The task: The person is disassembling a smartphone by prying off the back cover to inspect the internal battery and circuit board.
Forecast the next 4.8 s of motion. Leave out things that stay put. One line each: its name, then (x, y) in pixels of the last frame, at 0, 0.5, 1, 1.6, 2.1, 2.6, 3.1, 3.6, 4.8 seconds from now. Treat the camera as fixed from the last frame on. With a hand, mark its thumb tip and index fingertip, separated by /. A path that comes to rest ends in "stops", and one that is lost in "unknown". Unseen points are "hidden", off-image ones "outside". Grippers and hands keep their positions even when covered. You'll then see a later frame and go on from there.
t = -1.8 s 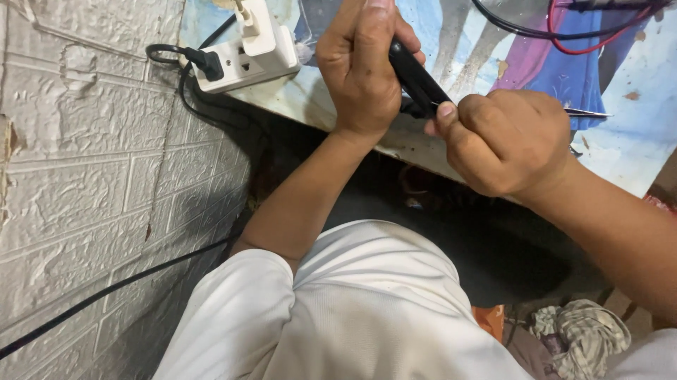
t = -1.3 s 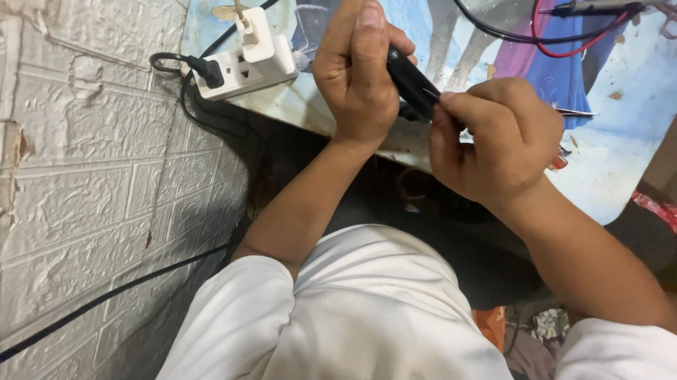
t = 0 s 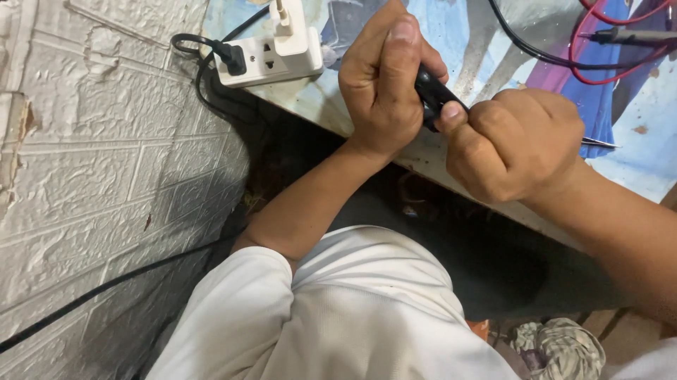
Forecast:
black smartphone: (434, 93) (435, 87) (449, 88) (456, 87) (456, 96) (489, 91) (547, 89) (532, 115) (549, 130)
thin black pry tool: hidden hidden hidden (463, 104) (458, 125) (532, 115) hidden hidden hidden
left hand: (402, 30)/(436, 77) (398, 26)/(440, 62) (416, 30)/(454, 64) (441, 18)/(469, 67) (456, 22)/(483, 82) outside/(506, 16) (533, 182)/(627, 33) (521, 189)/(600, 72) (524, 210)/(606, 78)
right hand: (456, 108)/(469, 129) (463, 96)/(468, 109) (475, 113)/(477, 100) (478, 105)/(483, 111) (478, 102)/(502, 144) (512, 144)/(511, 111) (624, 108)/(552, 76) (561, 141)/(527, 70) (560, 166)/(523, 88)

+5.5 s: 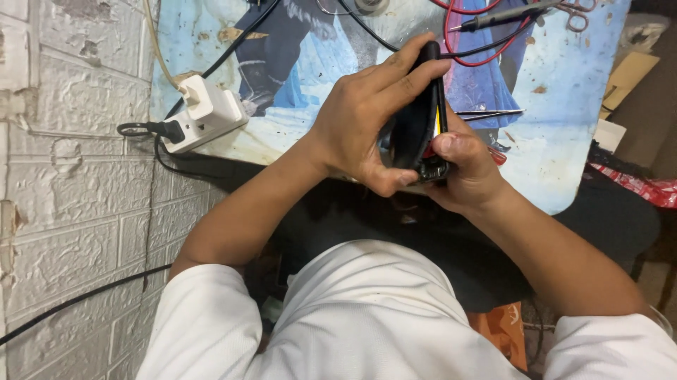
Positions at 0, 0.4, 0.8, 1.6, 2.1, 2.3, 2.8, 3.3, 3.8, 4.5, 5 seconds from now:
black smartphone: (423, 118) (420, 114) (437, 95) (443, 97) (410, 115) (388, 109) (360, 97) (347, 93) (356, 107) (354, 107) (352, 119)
thin black pry tool: hidden hidden hidden hidden hidden (441, 125) (428, 137) (446, 129) (388, 128) (378, 124) (370, 129)
left hand: (420, 176)/(446, 65) (417, 168)/(443, 64) (442, 175)/(438, 87) (430, 179)/(403, 77) (403, 168)/(414, 43) (398, 147)/(368, 36) (374, 129)/(314, 31) (367, 114)/(286, 35) (329, 82)/(314, 66) (297, 75)/(320, 79) (313, 82)/(333, 98)
right hand: (435, 140)/(398, 92) (431, 130)/(404, 104) (447, 128)/(411, 72) (441, 143)/(432, 91) (396, 188)/(432, 59) (392, 169)/(436, 55) (389, 173)/(414, 82) (444, 139)/(445, 90) (392, 130)/(395, 129) (381, 121)/(391, 125) (380, 134)/(384, 136)

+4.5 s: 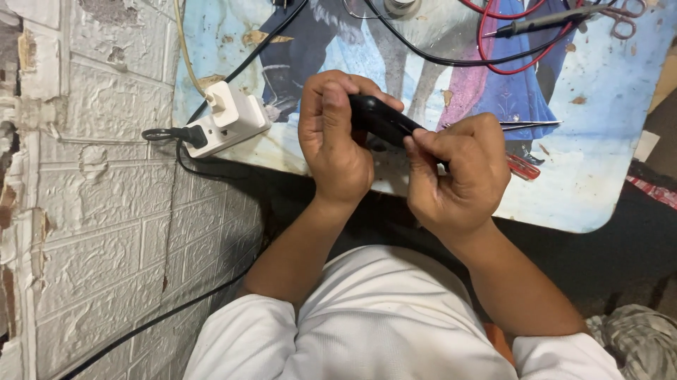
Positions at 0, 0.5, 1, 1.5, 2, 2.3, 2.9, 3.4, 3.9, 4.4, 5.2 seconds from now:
black smartphone: (387, 121) (384, 133) (388, 146) (397, 138) (461, 109) (452, 116) (447, 115) (430, 120) (443, 157) (438, 156) (433, 154)
thin black pry tool: (410, 137) (400, 142) (399, 160) (454, 133) hidden hidden hidden hidden hidden hidden hidden
left hand: (331, 89)/(354, 92) (347, 96)/(366, 112) (351, 102)/(371, 124) (355, 68)/(374, 96) (500, 216)/(487, 49) (475, 207)/(498, 105) (444, 172)/(452, 109) (449, 158)/(454, 121) (429, 204)/(499, 136) (447, 162)/(484, 152) (448, 139)/(474, 151)
right hand: (413, 134)/(424, 139) (410, 147)/(415, 150) (412, 156)/(413, 162) (430, 146)/(445, 120) (500, 131)/(447, 96) (480, 138)/(435, 94) (468, 137)/(444, 155) (461, 140)/(421, 136) (469, 147)/(440, 139) (466, 141)/(435, 173) (454, 147)/(414, 161)

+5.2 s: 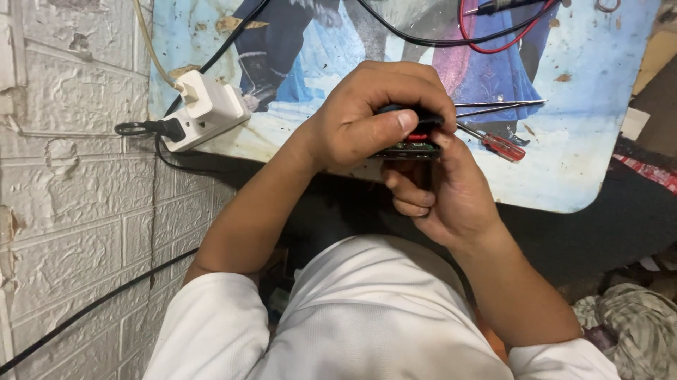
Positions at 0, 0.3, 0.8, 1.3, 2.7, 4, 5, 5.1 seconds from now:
black smartphone: (410, 137) (418, 137) (412, 135) (408, 140) (408, 142) (414, 142) (217, 208) (212, 218)
thin black pry tool: hidden (439, 142) (459, 156) (445, 145) (440, 132) (443, 129) hidden hidden
left hand: (417, 118)/(450, 132) (422, 126)/(455, 128) (412, 112)/(450, 126) (409, 119)/(450, 129) (408, 122)/(447, 131) (410, 128)/(463, 99) (212, 243)/(216, 195) (196, 243)/(207, 200)
right hand: (433, 130)/(395, 146) (467, 148)/(443, 149) (508, 156)/(478, 158) (482, 152)/(468, 149) (456, 154)/(446, 144) (453, 139)/(467, 126) (249, 218)/(244, 206) (240, 225)/(234, 208)

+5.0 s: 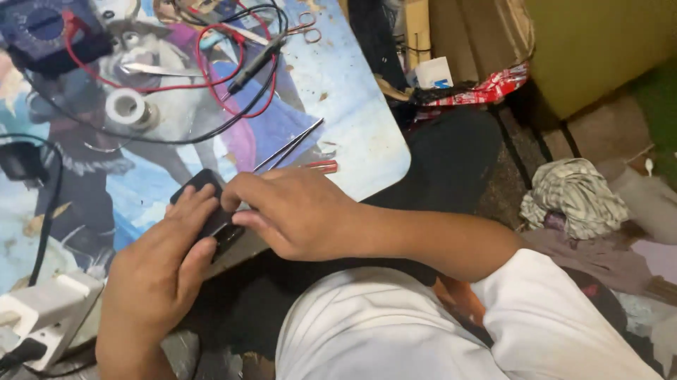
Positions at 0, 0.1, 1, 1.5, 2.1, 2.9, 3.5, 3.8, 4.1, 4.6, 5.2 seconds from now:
black smartphone: (212, 211) (207, 221) (362, 145) (362, 147) (363, 147) (362, 150) (366, 150) (365, 151) (363, 153) (358, 154) (356, 150)
left hand: (207, 243)/(210, 200) (192, 244)/(202, 205) (356, 139)/(373, 131) (355, 143)/(374, 134) (355, 143)/(373, 127) (353, 142)/(373, 126) (356, 145)/(374, 128) (356, 143)/(375, 126) (354, 141)/(371, 115) (352, 143)/(372, 129) (351, 129)/(368, 123)
right hand: (239, 217)/(235, 206) (230, 222)/(226, 209) (413, 149)/(411, 156) (400, 151)/(416, 183) (398, 148)/(408, 163) (397, 148)/(420, 178) (400, 149)/(418, 162) (398, 150)/(417, 156) (394, 151)/(416, 162) (396, 152)/(413, 162) (389, 151)/(409, 163)

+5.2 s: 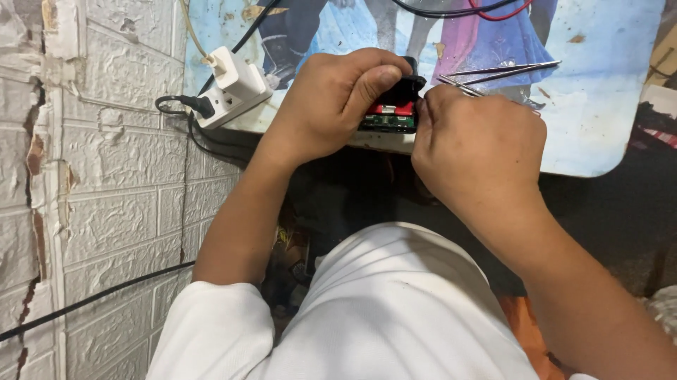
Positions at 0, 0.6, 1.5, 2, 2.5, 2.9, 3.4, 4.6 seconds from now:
black smartphone: (394, 99) (391, 102) (398, 104) (394, 101) (398, 103) (397, 102) (399, 99) (419, 102)
left hand: (391, 72)/(407, 72) (388, 76)/(401, 80) (393, 84)/(403, 84) (392, 60)/(383, 87) (394, 69)/(388, 82) (393, 71)/(396, 78) (396, 68)/(394, 77) (415, 77)/(404, 86)
right hand: (426, 107)/(445, 122) (434, 113)/(446, 134) (445, 108)/(455, 124) (431, 100)/(444, 120) (433, 101)/(452, 121) (432, 104)/(455, 132) (435, 95)/(453, 112) (476, 125)/(486, 148)

